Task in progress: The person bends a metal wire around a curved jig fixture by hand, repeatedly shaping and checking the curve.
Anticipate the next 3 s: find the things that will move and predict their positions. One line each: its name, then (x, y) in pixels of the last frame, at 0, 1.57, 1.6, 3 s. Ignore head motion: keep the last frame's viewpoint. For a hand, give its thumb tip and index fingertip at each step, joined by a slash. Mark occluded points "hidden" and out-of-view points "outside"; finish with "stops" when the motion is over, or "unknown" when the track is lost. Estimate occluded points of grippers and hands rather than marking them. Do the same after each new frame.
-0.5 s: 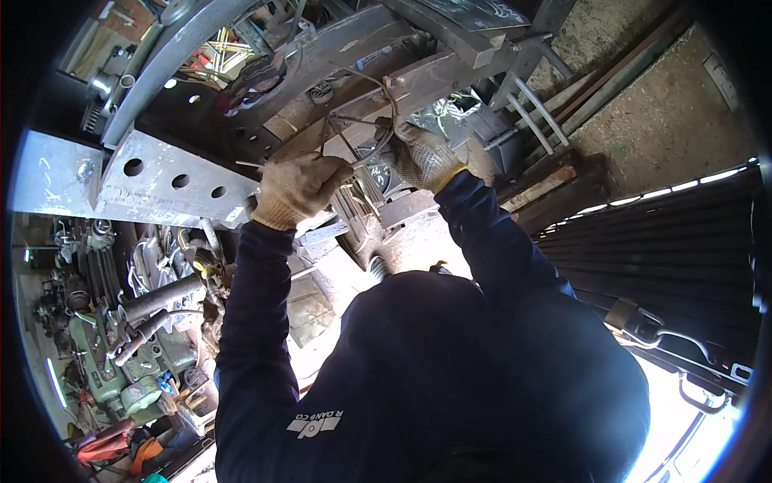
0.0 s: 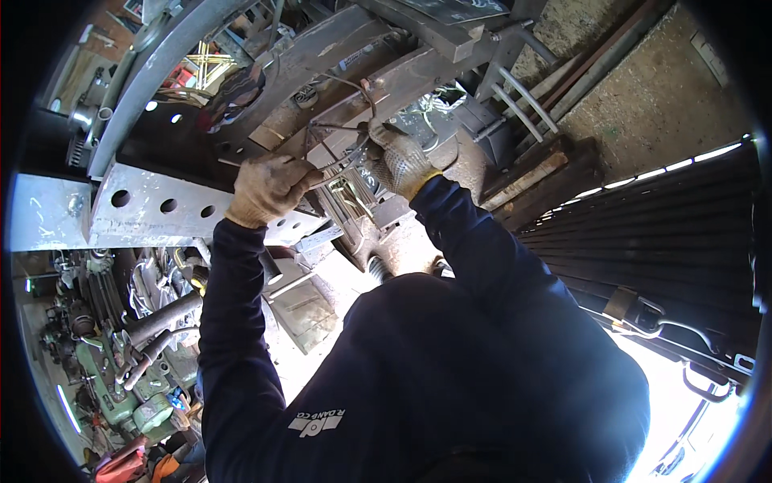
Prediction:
curved metal wire: (364, 140) (297, 17) (297, 19) (472, 208)
left hand: (315, 177)/(309, 173) (176, 180)/(224, 139) (176, 183)/(224, 140) (372, 276)/(391, 263)
right hand: (371, 124)/(366, 132) (497, 100)/(469, 84) (499, 100)/(470, 85) (455, 130)/(438, 123)

